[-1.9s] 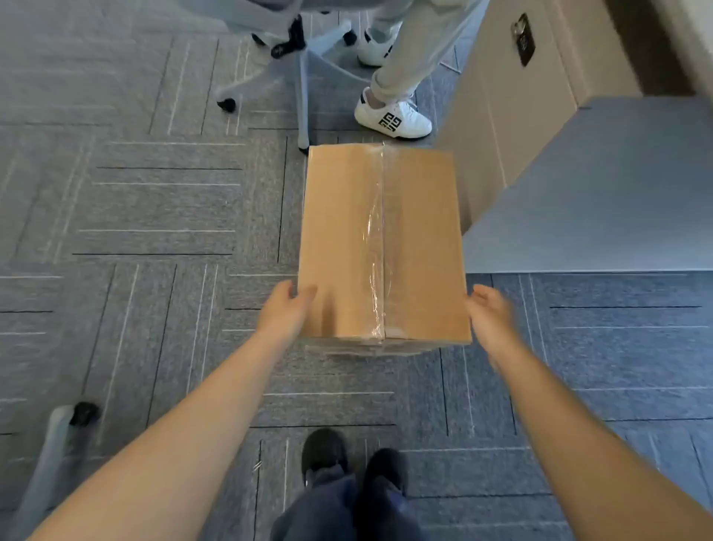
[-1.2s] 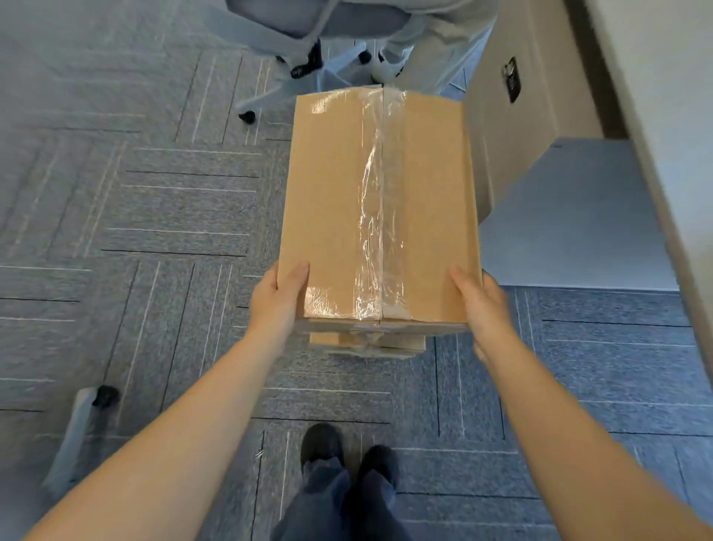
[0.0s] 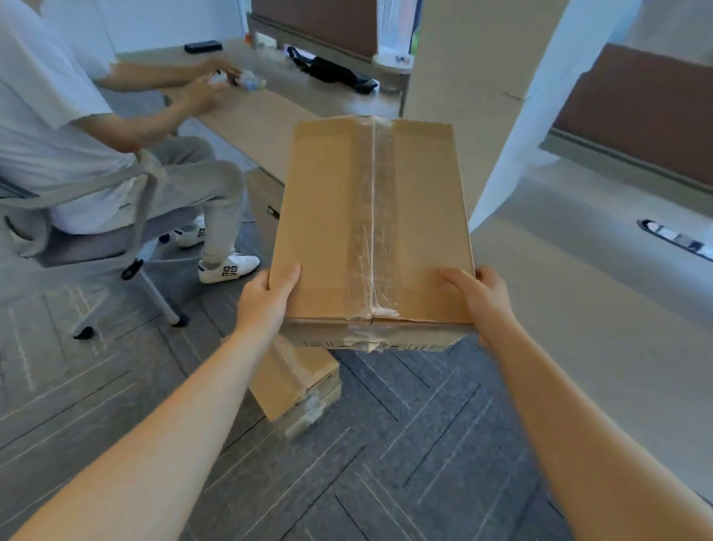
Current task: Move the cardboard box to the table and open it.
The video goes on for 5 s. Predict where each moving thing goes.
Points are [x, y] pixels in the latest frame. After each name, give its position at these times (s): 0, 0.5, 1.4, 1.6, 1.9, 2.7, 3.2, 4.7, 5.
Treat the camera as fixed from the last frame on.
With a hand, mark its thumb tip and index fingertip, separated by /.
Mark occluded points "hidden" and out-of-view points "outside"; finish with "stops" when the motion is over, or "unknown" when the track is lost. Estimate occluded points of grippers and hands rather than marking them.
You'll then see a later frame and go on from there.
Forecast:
brown cardboard box: [375, 229] [589, 293] [644, 262] [658, 264] [683, 274] [705, 267] outside outside [709, 288]
left hand: [293, 258]/[291, 260] [499, 291]/[482, 295] [573, 241]/[560, 251] [590, 246]/[572, 249] [649, 281]/[601, 253] [615, 214]/[583, 211] [701, 221]/[705, 180] [688, 286]/[686, 279] [686, 302]/[686, 290]
right hand: [440, 264]/[455, 270] [678, 353]/[689, 366] outside outside outside outside outside outside outside

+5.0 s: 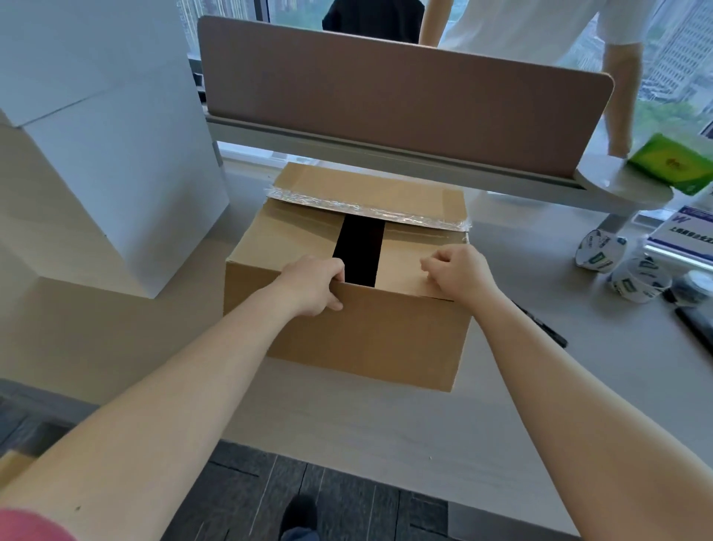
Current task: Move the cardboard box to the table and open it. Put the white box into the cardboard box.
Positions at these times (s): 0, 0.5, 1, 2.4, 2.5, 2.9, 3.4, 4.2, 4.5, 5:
brown cardboard box: [356, 273] [376, 295] [387, 303] [390, 310] [392, 307] [389, 295] [386, 294] [383, 305] [366, 269] [366, 269]
left hand: [340, 300]/[340, 285] [333, 217]/[331, 200] [342, 169]/[345, 140] [353, 226]/[360, 216] [353, 214]/[369, 209] [311, 174]/[323, 172] [273, 197]/[282, 170] [281, 212]/[286, 196] [274, 191]/[275, 190] [32, 120]/outside
right hand: [424, 258]/[423, 271] [439, 226]/[429, 215] [421, 178]/[437, 152] [383, 227]/[391, 194] [385, 217]/[381, 185] [419, 175]/[412, 177] [445, 237]/[462, 206] [461, 239]/[467, 224] [391, 203]/[396, 191] [233, 145]/[226, 147]

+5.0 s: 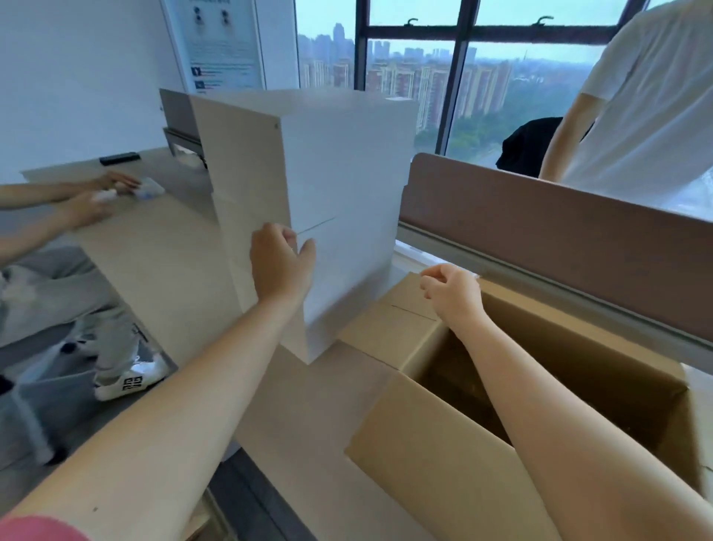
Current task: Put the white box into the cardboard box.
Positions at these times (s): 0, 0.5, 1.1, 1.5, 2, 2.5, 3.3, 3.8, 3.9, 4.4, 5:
white box: [306, 156] [316, 158] [339, 161] [337, 161] [358, 166] [457, 215] [567, 323] [573, 350] [575, 352] [569, 370] [541, 385]
left hand: [305, 236]/[286, 232] [304, 200]/[258, 173] [216, 148]/[234, 156] [201, 133]/[226, 148] [201, 157]/[227, 164] [290, 192]/[310, 201] [438, 267]/[460, 282] [448, 284]/[447, 298] [448, 287]/[443, 294] [450, 311]/[452, 331] [420, 356]/[419, 355]
right hand: [429, 274]/[420, 271] [391, 226]/[384, 227] [404, 157]/[392, 168] [406, 154]/[389, 157] [439, 167]/[422, 174] [594, 265]/[567, 265] outside/[711, 381] outside outside outside [686, 505]/[680, 473]

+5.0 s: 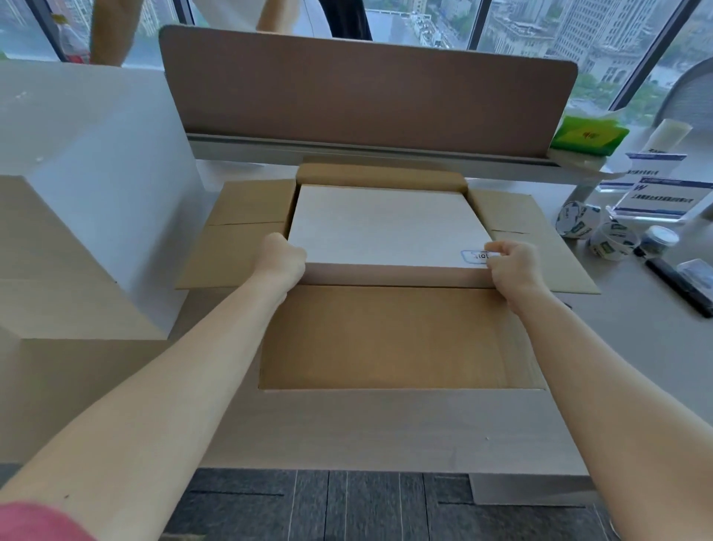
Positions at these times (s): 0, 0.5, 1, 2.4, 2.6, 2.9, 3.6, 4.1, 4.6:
brown cardboard box: [390, 290] [390, 290] [414, 308] [411, 296] [409, 296] [441, 308] [392, 263] [392, 252] [383, 259]
white box: [390, 234] [379, 220] stops
left hand: [286, 259]/[286, 256] [268, 268]/[234, 252] [278, 268]/[243, 250] [410, 394]/[382, 283] [397, 380]/[380, 289] [365, 279]/[350, 242] [371, 239]/[364, 238] [359, 178]/[351, 178] [319, 165]/[297, 169]
right hand: [494, 259]/[485, 244] [451, 269]/[445, 261] [447, 284]/[439, 272] [492, 309]/[507, 277] [504, 310]/[509, 304] [574, 258]/[546, 273] [458, 234]/[444, 235] [454, 188]/[452, 195] [452, 180]/[459, 177]

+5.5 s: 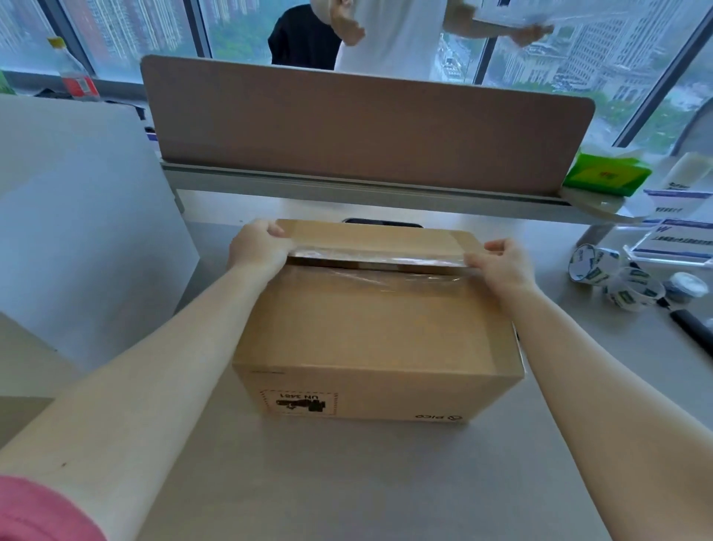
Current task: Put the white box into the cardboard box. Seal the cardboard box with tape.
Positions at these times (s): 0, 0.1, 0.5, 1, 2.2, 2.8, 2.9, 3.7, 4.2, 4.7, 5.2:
brown cardboard box: [377, 318] [378, 320] [378, 320] [319, 303] stops
roll of clear tape: [594, 264] [594, 264] [594, 264] [594, 264] [608, 262] [617, 263] [613, 264] [599, 256] [595, 264] [597, 268] [602, 270]
left hand: [290, 238]/[282, 229] [293, 252]/[287, 243] [298, 249]/[297, 237] [467, 219]/[465, 224] [584, 221]/[592, 225] [612, 216]/[615, 218] [609, 217]/[615, 217] [614, 206]/[628, 206] [623, 206]/[635, 208] [630, 199]/[616, 211] [643, 197]/[624, 201]
right hand: [465, 252]/[480, 244] [463, 266]/[474, 258] [473, 264]/[466, 264] [574, 243]/[563, 246] [621, 221]/[628, 229] [627, 219]/[636, 225] [628, 218]/[632, 225] [628, 213]/[635, 218] [622, 226]/[632, 230] stops

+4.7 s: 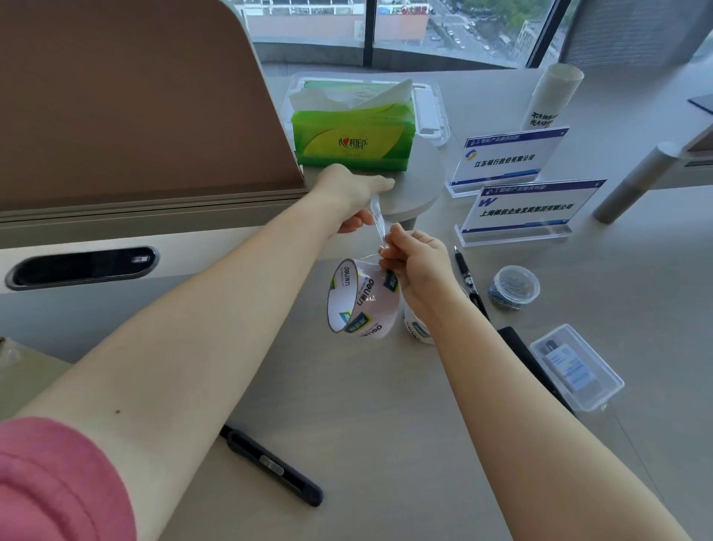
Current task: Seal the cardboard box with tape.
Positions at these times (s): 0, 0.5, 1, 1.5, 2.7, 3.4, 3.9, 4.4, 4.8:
roll of clear tape: [363, 299] [369, 302] [295, 326] outside hidden hidden hidden hidden hidden
left hand: [390, 181]/[372, 205] [399, 178]/[379, 186] [323, 152]/[313, 171] outside unknown
right hand: [388, 226]/[386, 240] [389, 229]/[388, 245] [310, 253]/[315, 226] [20, 334]/outside unknown

